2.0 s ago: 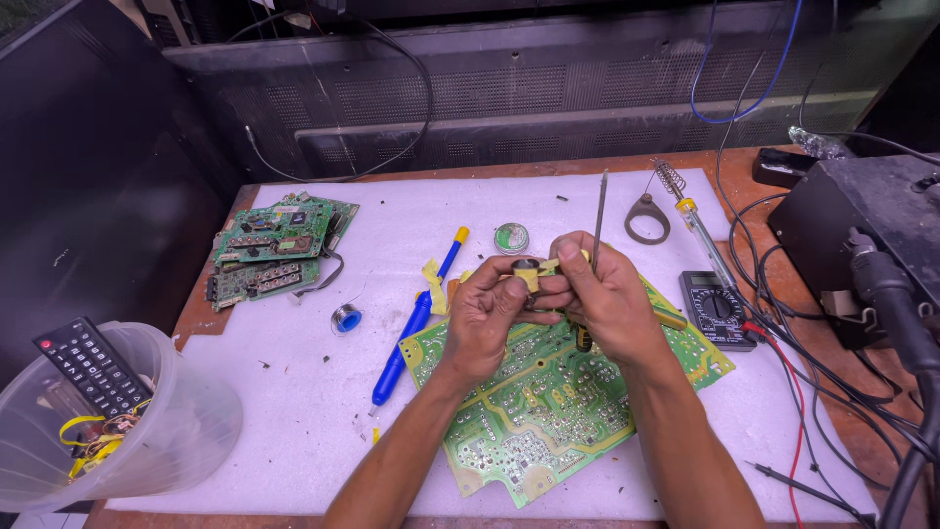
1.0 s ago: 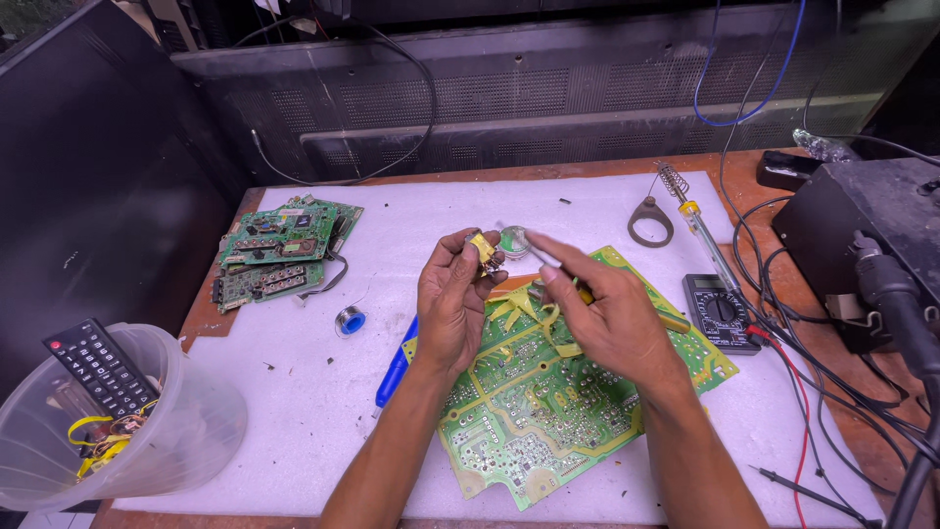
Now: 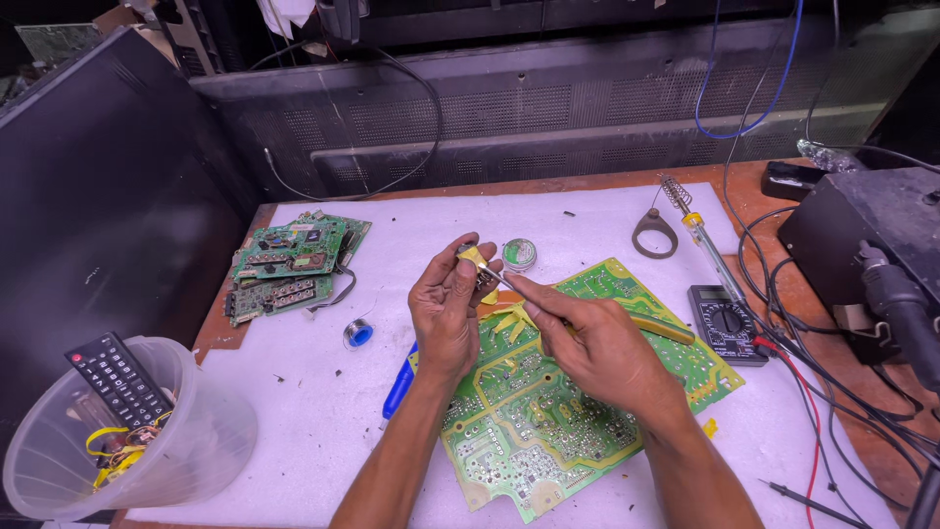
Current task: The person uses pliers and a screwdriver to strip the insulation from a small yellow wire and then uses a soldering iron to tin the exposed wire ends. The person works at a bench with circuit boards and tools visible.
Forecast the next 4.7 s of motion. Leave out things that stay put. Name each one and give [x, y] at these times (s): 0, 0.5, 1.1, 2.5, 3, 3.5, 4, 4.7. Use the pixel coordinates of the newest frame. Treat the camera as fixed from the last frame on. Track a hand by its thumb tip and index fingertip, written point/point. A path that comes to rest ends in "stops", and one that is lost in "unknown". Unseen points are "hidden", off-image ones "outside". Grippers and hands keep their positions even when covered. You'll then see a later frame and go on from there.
small copper coil wrapped in yellow tape: [474, 263] [460, 262] [475, 267] [520, 287] [513, 282] [517, 268] [526, 268] [538, 287]
screwdriver with yellow and black handle: [552, 310] [534, 310] [552, 313] [578, 308] [566, 324] [572, 310] [593, 298] [609, 301]
left hand: [468, 264]/[472, 237] [461, 264]/[452, 237] [465, 262]/[483, 233] [519, 302]/[508, 284] [509, 293]/[496, 285] [509, 286]/[499, 265] [533, 291]/[515, 261] [520, 289]/[534, 272]
right hand: [535, 311]/[513, 280] [515, 309]/[490, 281] [524, 312]/[500, 289] [536, 295]/[538, 288] [532, 294]/[533, 292] [538, 281]/[540, 274] [538, 277]/[535, 260] [553, 290]/[551, 284]

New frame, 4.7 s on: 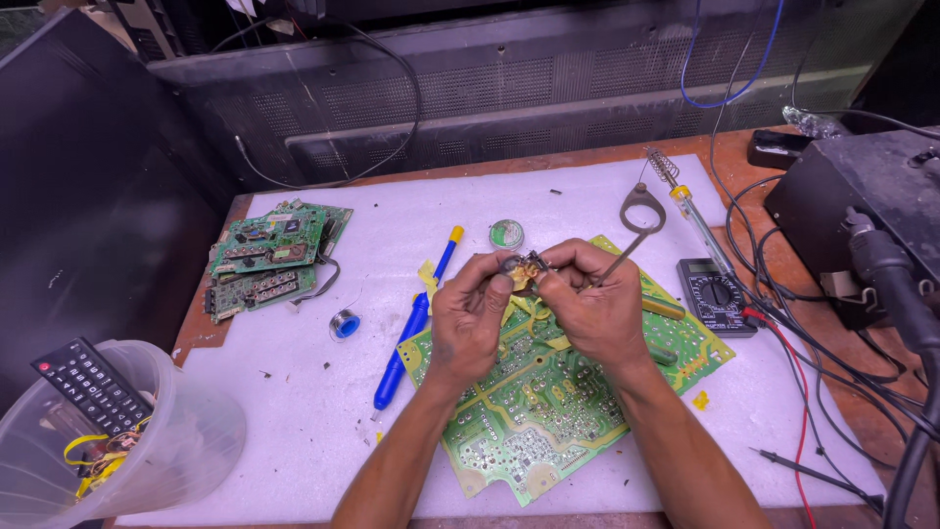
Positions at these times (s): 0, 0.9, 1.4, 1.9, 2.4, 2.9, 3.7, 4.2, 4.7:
small copper coil wrapped in yellow tape: [523, 272] [504, 270] [495, 275] [482, 275] [479, 264] [508, 257] [512, 256] [508, 260] [507, 264]
screwdriver with yellow and black handle: [596, 282] [580, 287] [585, 283] [570, 281] [572, 290] [569, 283] [579, 272] stops
left hand: [504, 274]/[518, 256] [523, 285]/[497, 257] [481, 263]/[514, 267] [493, 267]/[496, 257] [468, 262]/[461, 234] [496, 267]/[492, 245] [491, 273]/[496, 235] [493, 268]/[494, 247] [489, 266]/[505, 239]
right hand: [539, 274]/[537, 267] [515, 281]/[522, 272] [524, 288]/[524, 282] [512, 287]/[515, 277] [541, 268]/[535, 239] [512, 275]/[508, 240] [520, 279]/[516, 244] stops

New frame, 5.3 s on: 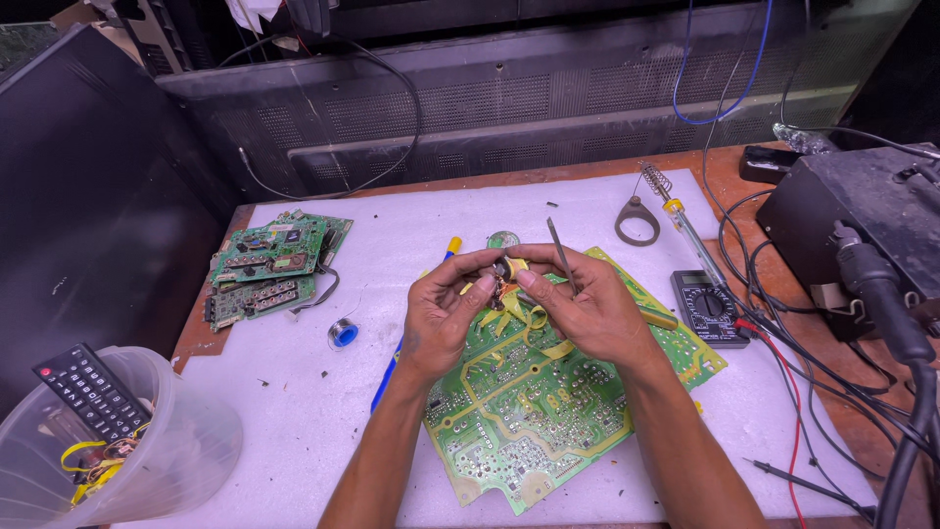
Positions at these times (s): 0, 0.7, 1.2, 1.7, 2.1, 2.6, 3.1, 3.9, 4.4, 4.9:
small copper coil wrapped in yellow tape: [505, 272] [485, 269] [478, 279] [476, 293] [474, 267] [480, 273] [492, 274] [484, 272] [480, 268] [480, 264]
screwdriver with yellow and black handle: [573, 284] [645, 263] [678, 292] [561, 309] [808, 304] [527, 316] [546, 305] [541, 288] [538, 294] [539, 302]
left hand: [493, 281]/[500, 255] [467, 273]/[485, 248] [457, 281]/[476, 257] [457, 275]/[474, 260] [449, 260]/[460, 248] [459, 268]/[475, 251] [459, 268]/[490, 253] [470, 264]/[487, 235] [468, 262]/[477, 231] [474, 274]/[472, 237]
right hand: [520, 277]/[511, 252] [639, 209]/[610, 218] [696, 232]/[659, 257] [519, 308]/[510, 266] [938, 262]/[920, 289] [477, 310]/[473, 270] [493, 290]/[492, 260] [516, 275]/[500, 237] [509, 282]/[479, 240] [516, 294]/[487, 257]

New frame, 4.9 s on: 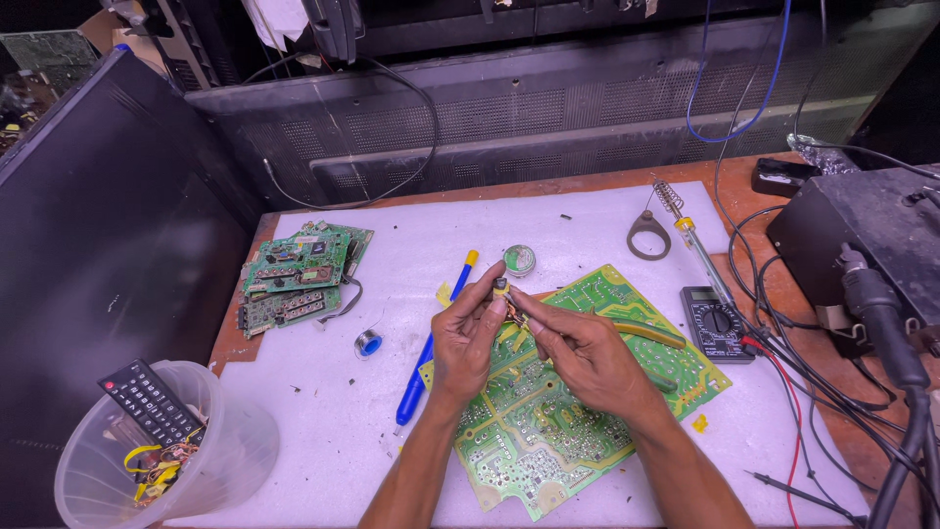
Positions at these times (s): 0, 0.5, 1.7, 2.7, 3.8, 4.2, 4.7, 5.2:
small copper coil wrapped in yellow tape: [504, 294] [496, 300] [504, 298] [494, 310] [512, 313] [506, 300] [517, 304] [527, 316]
screwdriver with yellow and black handle: [558, 334] [552, 340] [553, 338] [550, 340] [581, 332] [585, 329] [591, 334] [584, 338]
left hand: [498, 304]/[496, 269] [497, 308]/[493, 270] [510, 310]/[497, 275] [485, 302]/[516, 274] [504, 323]/[512, 277] [494, 309]/[500, 264] [499, 313]/[515, 272] [513, 321]/[528, 285]
right hand: [538, 325]/[511, 291] [528, 331]/[502, 298] [533, 329]/[518, 285] [526, 325]/[502, 297] [549, 333]/[535, 323] [539, 327]/[527, 309] [550, 326]/[538, 312] [543, 322]/[520, 328]

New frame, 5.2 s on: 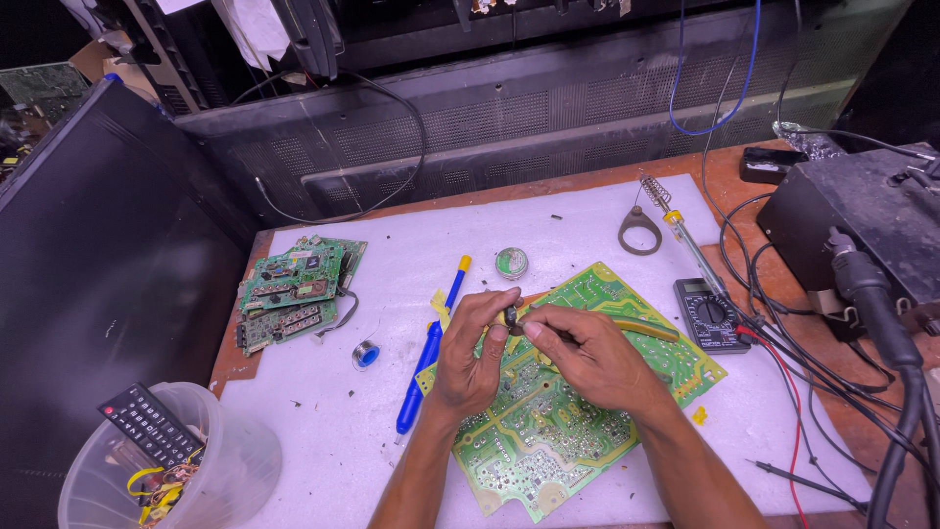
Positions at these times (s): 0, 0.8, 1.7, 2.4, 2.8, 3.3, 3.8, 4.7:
screwdriver with yellow and black handle: [570, 338] [581, 348] [573, 348] [579, 339] [565, 333] [583, 325] [583, 323] [595, 325]
left hand: [498, 325]/[511, 289] [511, 340]/[521, 290] [511, 336]/[514, 321] [503, 321]/[496, 326] [509, 322]/[504, 310] [515, 320]/[526, 295] [526, 329]/[509, 310] [513, 327]/[527, 312]
right hand: [529, 324]/[507, 331] [526, 326]/[555, 361] [531, 333]/[529, 298] [526, 322]/[500, 299] [528, 324]/[505, 297] [551, 303]/[525, 288] [534, 319]/[527, 302] [553, 312]/[546, 310]

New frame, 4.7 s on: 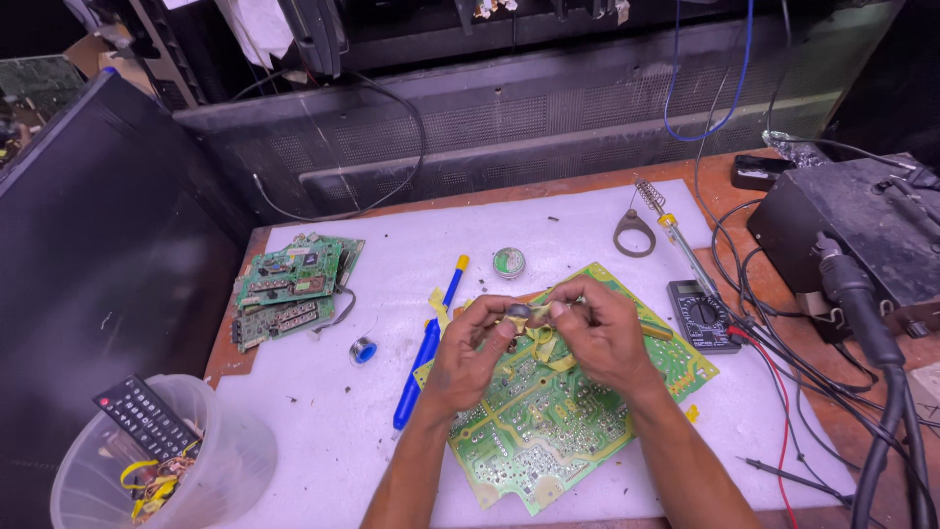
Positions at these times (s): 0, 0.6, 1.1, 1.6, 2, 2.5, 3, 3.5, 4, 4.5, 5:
small copper coil wrapped in yellow tape: [517, 314] [518, 315] [513, 311] [522, 316] [511, 327] [497, 320] [503, 324] [512, 323] [510, 323] [492, 309] [507, 300]
screwdriver with yellow and black handle: [592, 320] [581, 327] [576, 337] [581, 328] [570, 335] [597, 333] [577, 330] [572, 332] [573, 330] [595, 325] [578, 322]
left hand: [513, 321]/[526, 307] [512, 325]/[517, 303] [522, 324]/[507, 304] [522, 317]/[527, 302] [528, 342]/[517, 308] [493, 320]/[512, 299] [503, 332]/[500, 308] [533, 343]/[525, 307] [531, 346]/[520, 306] [495, 309]/[486, 289] [498, 306]/[489, 292]
right hand: [551, 307]/[545, 305] [527, 335]/[532, 309] [528, 316]/[519, 308] [544, 312]/[533, 311] [528, 326]/[521, 328] [583, 292]/[565, 292] [524, 337]/[525, 309] [528, 319]/[527, 314] [531, 315]/[525, 314] [554, 312]/[547, 306] [525, 319]/[522, 291]

